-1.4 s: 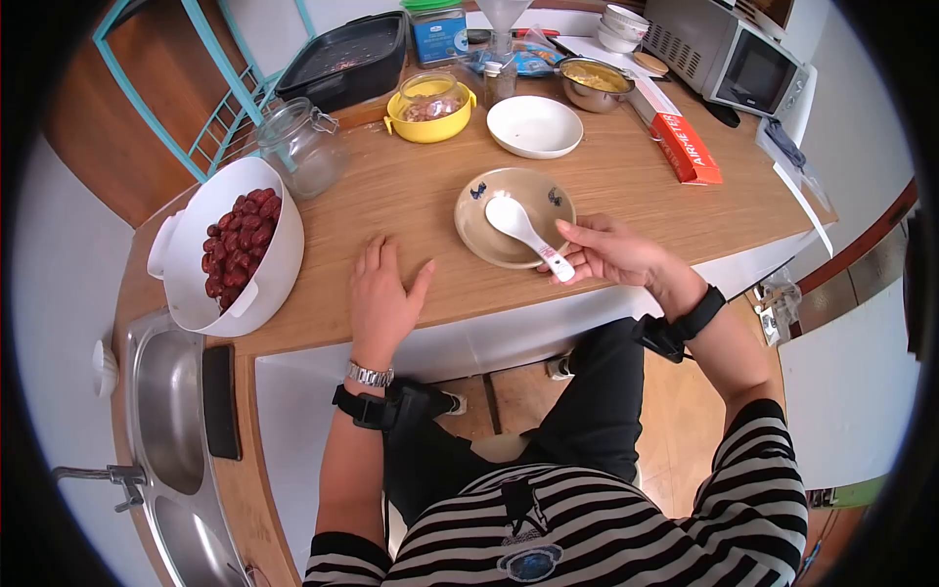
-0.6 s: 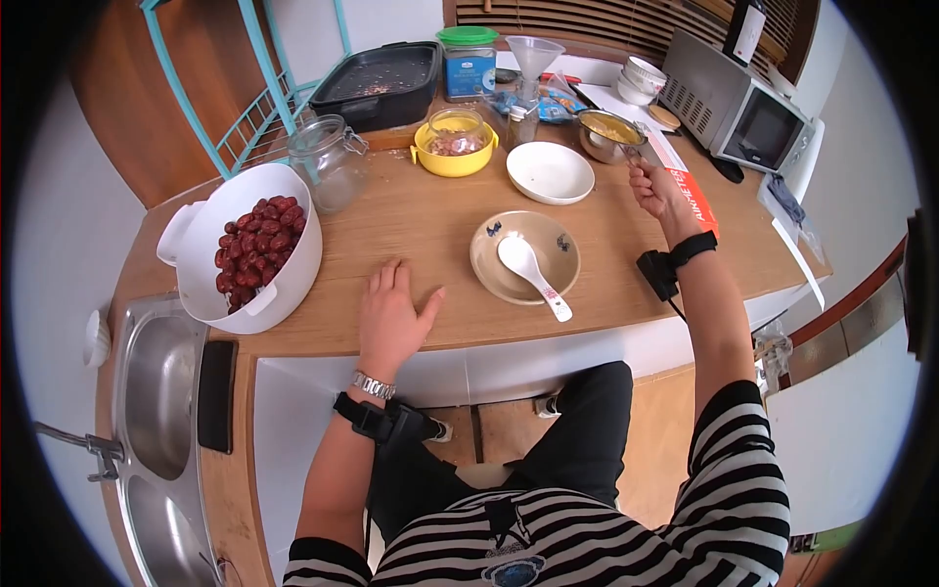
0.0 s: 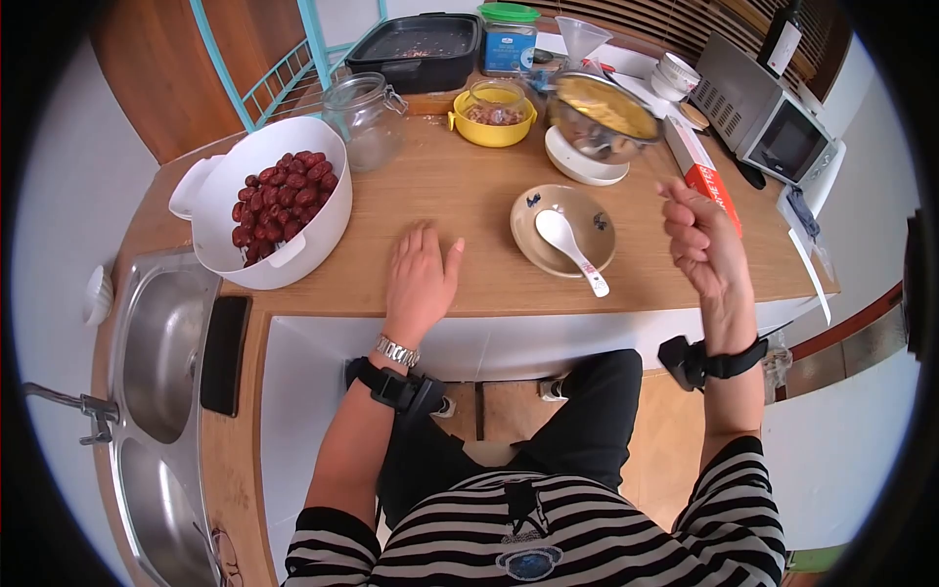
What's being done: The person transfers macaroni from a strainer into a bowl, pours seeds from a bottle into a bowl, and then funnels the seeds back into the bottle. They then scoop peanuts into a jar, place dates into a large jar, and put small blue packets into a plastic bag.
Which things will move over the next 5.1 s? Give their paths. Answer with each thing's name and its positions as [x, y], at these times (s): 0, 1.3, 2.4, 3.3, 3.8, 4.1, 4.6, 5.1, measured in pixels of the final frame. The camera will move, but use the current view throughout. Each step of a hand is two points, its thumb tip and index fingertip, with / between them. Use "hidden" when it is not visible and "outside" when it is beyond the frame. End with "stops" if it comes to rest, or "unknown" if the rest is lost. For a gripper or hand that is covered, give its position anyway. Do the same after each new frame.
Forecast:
steel strainer pot with wire handle: [603, 119] [460, 165] [476, 172] [491, 155] stops
beige bowl with blue motifs: [563, 230] [563, 230] [558, 230] [534, 235] [533, 238] [534, 238] [524, 240] [515, 243]
left hand: [457, 245]/[433, 225] [393, 224]/[407, 221] [410, 230]/[408, 208] [438, 179]/[440, 187] [433, 147]/[443, 140] stops
right hand: [684, 179]/[663, 184] [474, 302]/[463, 294] [579, 209]/[572, 199] [550, 207]/[544, 210] [553, 202]/[552, 206] [567, 189]/[594, 204] [552, 201]/[576, 223] [570, 218]/[574, 220]

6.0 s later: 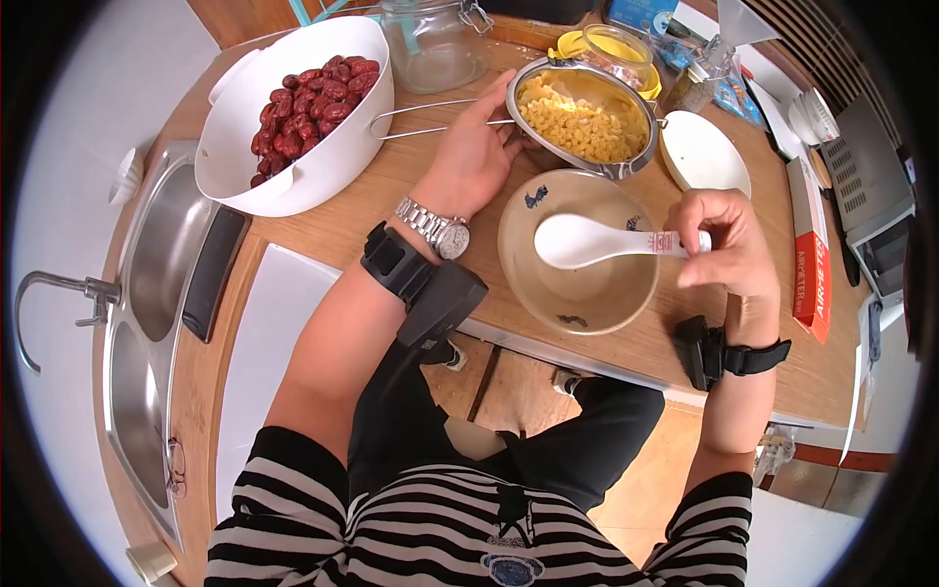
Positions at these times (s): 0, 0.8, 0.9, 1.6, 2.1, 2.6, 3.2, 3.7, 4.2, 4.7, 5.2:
white ceramic soup spoon: [609, 242] [640, 107] [635, 108] [618, 124] [625, 108] [634, 167] [633, 101] [624, 122] [625, 120] [631, 105] [632, 153]
right hand: [673, 285]/[691, 251] [675, 104]/[676, 102] [666, 108]/[671, 102] [668, 110]/[656, 119] [695, 109]/[680, 107] [711, 120]/[687, 118] [705, 110]/[684, 94] [666, 110]/[649, 110] [683, 108]/[666, 109] [705, 106]/[686, 101] [717, 114]/[690, 110]

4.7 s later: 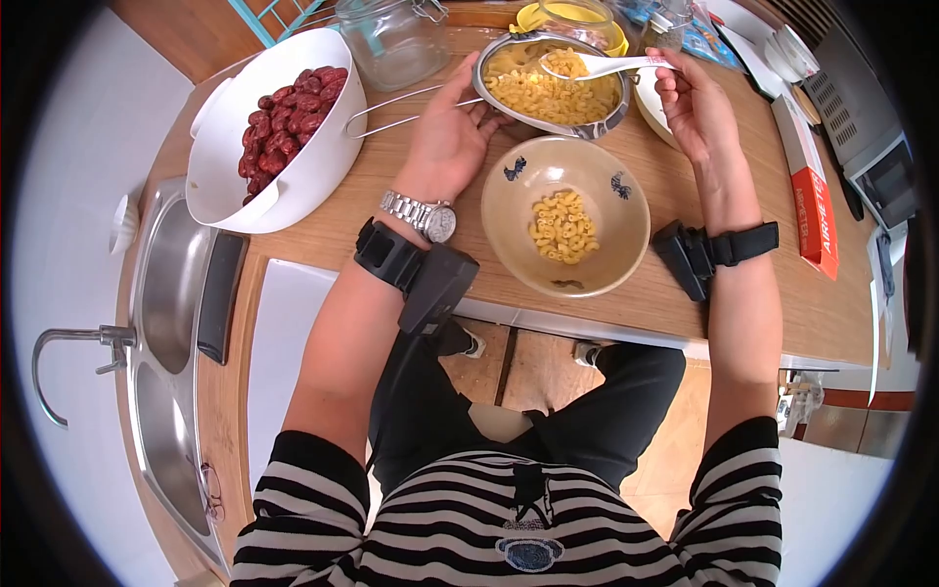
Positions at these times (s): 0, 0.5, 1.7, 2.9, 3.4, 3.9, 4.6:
white ceramic soup spoon: [597, 65] [602, 110] [590, 82] [602, 57] [582, 90] [590, 66] [591, 123]
right hand: [672, 53]/[652, 52] [681, 57]/[653, 57] [650, 60]/[634, 63] [651, 52]/[633, 43] [634, 62]/[616, 68] [670, 50]/[646, 47] [677, 77]/[642, 82]

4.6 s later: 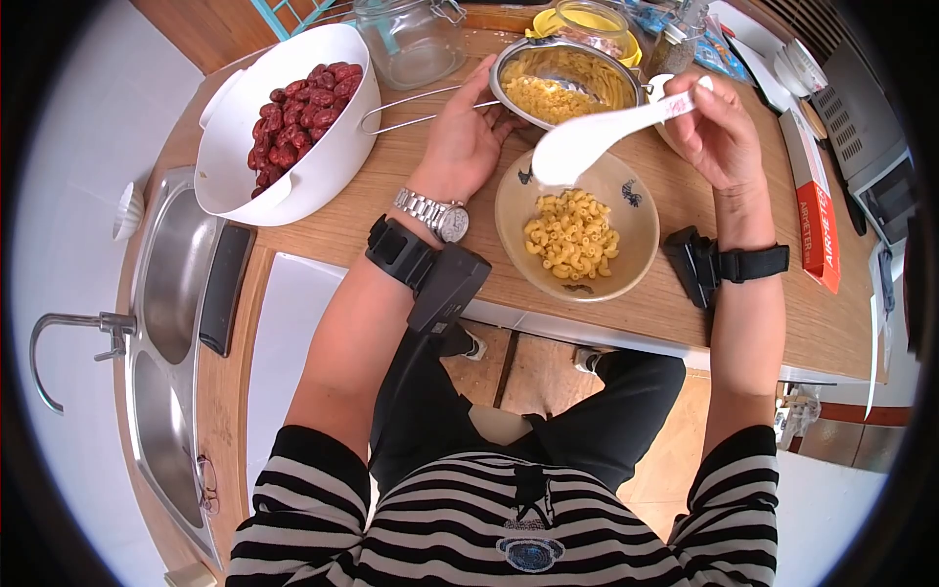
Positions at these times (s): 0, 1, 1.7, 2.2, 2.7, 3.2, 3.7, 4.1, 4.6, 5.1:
white ceramic soup spoon: [606, 131] [597, 99] [612, 93] [597, 81] [595, 91] [594, 96] [594, 85] [595, 126] [591, 83] [601, 79]
right hand: [691, 89]/[658, 92] [653, 73]/[635, 78] [696, 58]/[665, 52] [699, 64]/[661, 53] [640, 73]/[621, 73] [659, 71]/[636, 72] [676, 62]/[648, 60] [680, 71]/[642, 70] [687, 56]/[647, 46] [668, 58]/[640, 51]

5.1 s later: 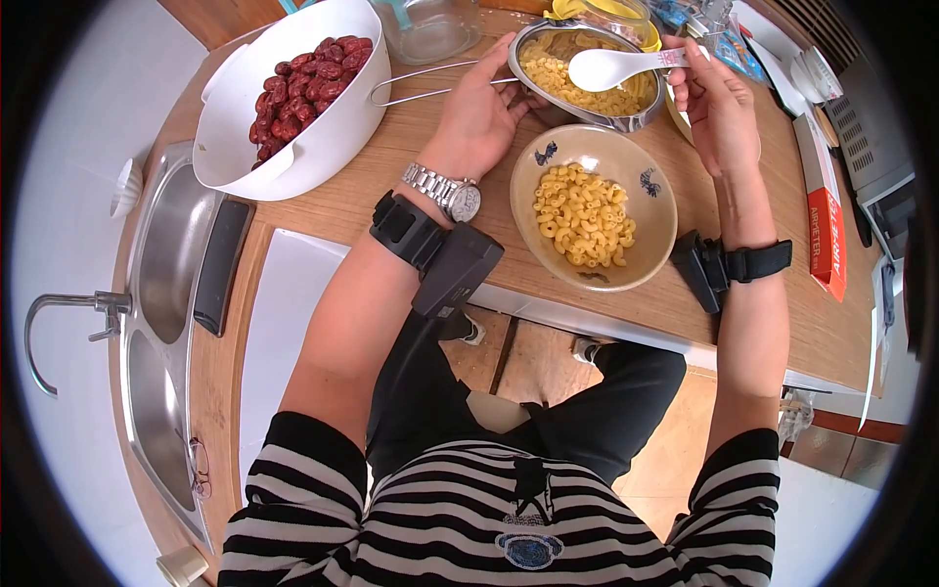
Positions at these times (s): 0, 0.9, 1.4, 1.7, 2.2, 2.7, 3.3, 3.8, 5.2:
white ceramic soup spoon: [624, 65] [619, 83] [625, 93] [613, 110] [615, 65] [621, 68] [616, 90] [622, 73] [630, 65]
right hand: [694, 50]/[665, 40] [691, 59]/[668, 58] [710, 54]/[677, 47] [707, 64]/[665, 58] [705, 48]/[673, 35] [695, 49]/[669, 41] [679, 58]/[654, 60] [702, 58]/[678, 55] [676, 55]/[656, 52]

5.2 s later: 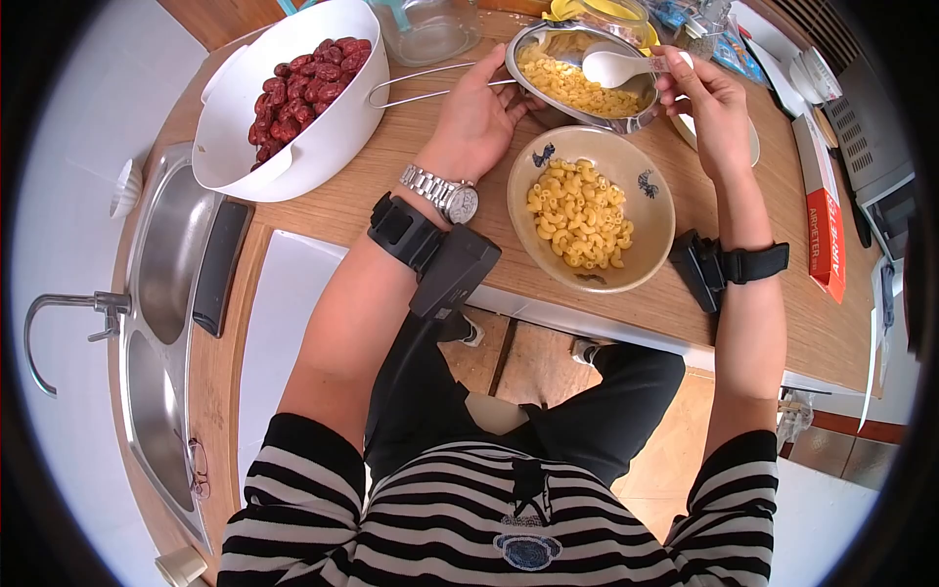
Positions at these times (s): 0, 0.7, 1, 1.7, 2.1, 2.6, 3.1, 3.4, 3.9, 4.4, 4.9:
white ceramic soup spoon: [628, 66] [613, 80] [626, 64] [627, 70] [632, 57] [621, 89] [617, 86] [616, 74] [622, 92] [618, 90] [612, 101]
right hand: [674, 56]/[654, 53] [690, 63]/[668, 63] [710, 58]/[682, 51] [732, 56]/[692, 38] [694, 49]/[665, 39] [680, 56]/[654, 61] [683, 62]/[659, 64] [696, 58]/[670, 57] [708, 56]/[673, 48] [722, 61]/[680, 51] [718, 62]/[675, 55]

